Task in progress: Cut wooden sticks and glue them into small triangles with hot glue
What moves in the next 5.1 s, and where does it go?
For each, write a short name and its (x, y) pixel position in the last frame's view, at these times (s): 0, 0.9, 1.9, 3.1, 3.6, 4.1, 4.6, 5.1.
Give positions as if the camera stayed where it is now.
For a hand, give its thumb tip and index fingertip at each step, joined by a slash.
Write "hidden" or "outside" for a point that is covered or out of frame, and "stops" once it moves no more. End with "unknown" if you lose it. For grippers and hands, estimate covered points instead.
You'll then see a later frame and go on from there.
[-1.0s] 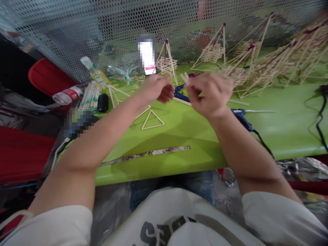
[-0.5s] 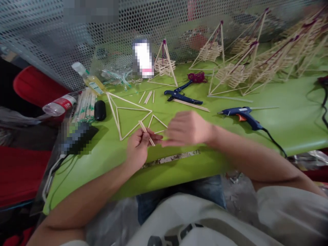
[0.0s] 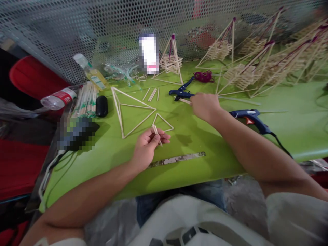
blue hand cutter: (182, 92) (182, 92) (182, 92) (187, 79) (170, 109) (175, 103) (179, 98) (182, 122)
bunch of short wooden sticks: (157, 135) (159, 134) (164, 136) (154, 133) (142, 128) (153, 130) (159, 133) (160, 133)
long wooden stick: hidden (176, 115) (169, 120) (146, 116) (122, 119) (154, 116) (159, 114) (165, 116)
left hand: (162, 134)/(162, 135) (166, 136)/(166, 134) (167, 140)/(171, 138) (163, 137)/(165, 134) (147, 128)/(150, 128) (161, 134)/(162, 135) (165, 137)/(167, 134) (164, 136)/(168, 135)
right hand: (193, 104)/(193, 104) (172, 129)/(178, 126) (163, 136)/(167, 141) (191, 88)/(197, 91) (169, 135)/(166, 129) unknown

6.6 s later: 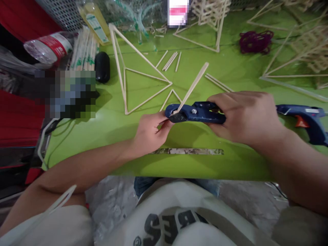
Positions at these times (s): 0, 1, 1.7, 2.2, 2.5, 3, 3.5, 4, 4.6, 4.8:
blue hand cutter: (197, 113) (198, 111) (194, 107) (196, 109) (195, 107) (195, 108) (184, 113) (180, 113) (202, 98) (222, 82)
bunch of short wooden sticks: (170, 118) (171, 118) (170, 116) (171, 118) (172, 117) (150, 103) (154, 105) (151, 102) (148, 105) (152, 121)
long wooden stick: (192, 88) (192, 84) (184, 77) (187, 81) (186, 79) (187, 80) (165, 87) (160, 84) (172, 91) (167, 95)
left hand: (177, 121)/(178, 123) (177, 122)/(182, 122) (178, 119)/(182, 118) (179, 122)/(181, 121) (179, 122)/(182, 120) (161, 108)/(164, 104) (166, 103)/(168, 111) (163, 102)/(166, 110) (159, 101)/(163, 111) (166, 117)/(169, 114)
right hand: (207, 118)/(210, 108) (203, 116)/(209, 108) (192, 115)/(203, 105) (206, 115)/(210, 109) (208, 109)/(210, 107) (211, 106)/(212, 108) (188, 114)/(197, 112) (186, 116)/(195, 111) (214, 112)/(216, 101) (233, 100)/(222, 96)

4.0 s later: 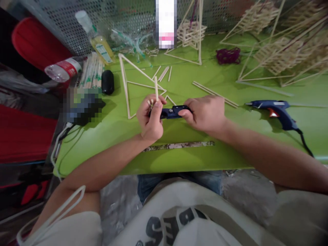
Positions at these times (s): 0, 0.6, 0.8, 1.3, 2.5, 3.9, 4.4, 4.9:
blue hand cutter: (174, 112) (189, 99) (202, 87) (200, 83) (204, 98) (187, 113) (180, 115) (182, 102)
bunch of short wooden sticks: (151, 103) (148, 106) (152, 116) (171, 127) (169, 115) (166, 115) (165, 117) (171, 111)
long wooden stick: (156, 91) (166, 95) (163, 99) (155, 108) (183, 117) (175, 116) stops
left hand: (159, 102)/(162, 110) (156, 102)/(160, 110) (162, 113)/(164, 110) (182, 125)/(181, 125) (177, 118)/(178, 122) (176, 117)/(179, 114) (181, 118)/(186, 111) (181, 116)/(184, 119)
right hand: (177, 112)/(187, 111) (197, 107)/(202, 101) (208, 97)/(205, 97) (209, 89)/(204, 94) (179, 118)/(185, 116) (179, 121)/(178, 118) (177, 121)/(177, 120) (174, 119)/(183, 120)

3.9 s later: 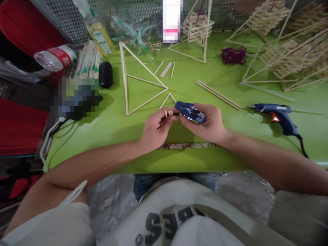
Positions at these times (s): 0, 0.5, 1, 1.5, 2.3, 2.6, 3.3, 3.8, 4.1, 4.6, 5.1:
blue hand cutter: (190, 113) (182, 114) (186, 101) (188, 97) (196, 53) (202, 75) (223, 52) (208, 63) (215, 58) (222, 58) (214, 55)
bunch of short wooden sticks: (168, 114) (167, 116) (173, 110) (173, 109) (166, 112) (167, 111) (167, 111) (171, 113) stops
long wooden stick: (177, 115) (177, 116) (178, 117) (178, 118) (175, 72) stops
long wooden stick: (219, 94) (219, 94) (219, 94) (219, 94) (219, 94) (206, 82) (218, 66) (196, 110) (189, 95) (191, 97) (192, 94)
left hand: (179, 116)/(182, 114) (184, 118)/(190, 110) (185, 116)/(186, 119) (182, 114)/(183, 121) (174, 115)/(181, 113) (175, 115)/(182, 112) (175, 115)/(182, 111) (180, 116)/(184, 115) (183, 116)/(186, 116) (185, 115)/(186, 121) (185, 115)/(186, 121)
right hand: (181, 120)/(180, 117) (179, 120)/(180, 119) (176, 119)/(185, 119) (176, 117)/(182, 117) (193, 75)/(201, 77) (209, 89)/(213, 84) (217, 76)/(218, 73) (175, 105)/(184, 101) (174, 104)/(182, 100) (178, 103)/(181, 99) (178, 99)/(182, 95)

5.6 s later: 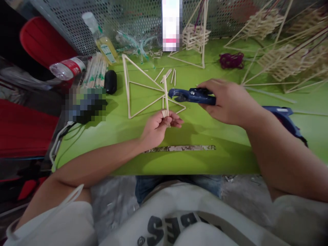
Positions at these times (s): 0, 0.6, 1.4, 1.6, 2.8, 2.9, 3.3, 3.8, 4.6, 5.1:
blue hand cutter: (195, 96) (187, 105) (183, 107) (181, 107) (171, 110) (170, 109) (170, 106) (185, 84) (213, 82) (185, 71)
bunch of short wooden sticks: (165, 114) (164, 114) (162, 115) (161, 114) (150, 111) (149, 112) (146, 107) (138, 111) (163, 120) (171, 128)
long wooden stick: (167, 98) (165, 96) (162, 92) (162, 92) (156, 90) (155, 89) (154, 83) (145, 84) (177, 114) (183, 69)
left hand: (175, 116)/(178, 119) (172, 116)/(177, 116) (169, 114)/(174, 116) (168, 113)/(172, 116) (163, 101)/(163, 106) (161, 99)/(163, 105) (155, 93)/(160, 102) (151, 99)/(159, 106) (183, 121)/(177, 121) (186, 129)/(175, 135)
right hand: (202, 103)/(195, 91) (201, 109)/(191, 97) (195, 110)/(195, 103) (192, 111)/(194, 104) (171, 110)/(184, 112) (172, 107)/(183, 111) (171, 107)/(183, 110) (176, 97)/(191, 98) (177, 116)/(180, 112) (186, 81)/(185, 75)

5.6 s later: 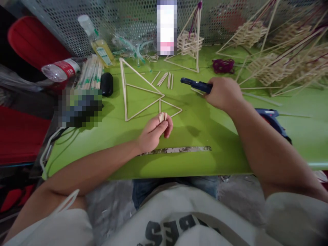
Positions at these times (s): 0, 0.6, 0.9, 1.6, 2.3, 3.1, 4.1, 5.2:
blue hand cutter: (198, 85) (181, 85) (172, 130) (148, 173) (161, 153) (240, 69) (200, 109) (192, 122)
bunch of short wooden sticks: (162, 118) (165, 115) (158, 111) (151, 113) (156, 112) (172, 126) (171, 121) (171, 125)
long wooden stick: (199, 92) (180, 136) (187, 168) (191, 198) (186, 167) (177, 109) (179, 104) (184, 106)
left hand: (171, 121)/(172, 129) (175, 117)/(175, 118) (167, 113)/(167, 114) (156, 107)/(158, 109) (164, 111)/(165, 113) (182, 130)/(182, 131) (178, 124)/(181, 130) (179, 128)/(188, 131)
right hand: (201, 94)/(209, 92) (178, 101)/(179, 98) (173, 140)/(173, 132) (170, 170)/(166, 162) (179, 157)/(177, 152) (171, 103)/(180, 94) (208, 114)/(197, 102) (203, 124)/(197, 117)

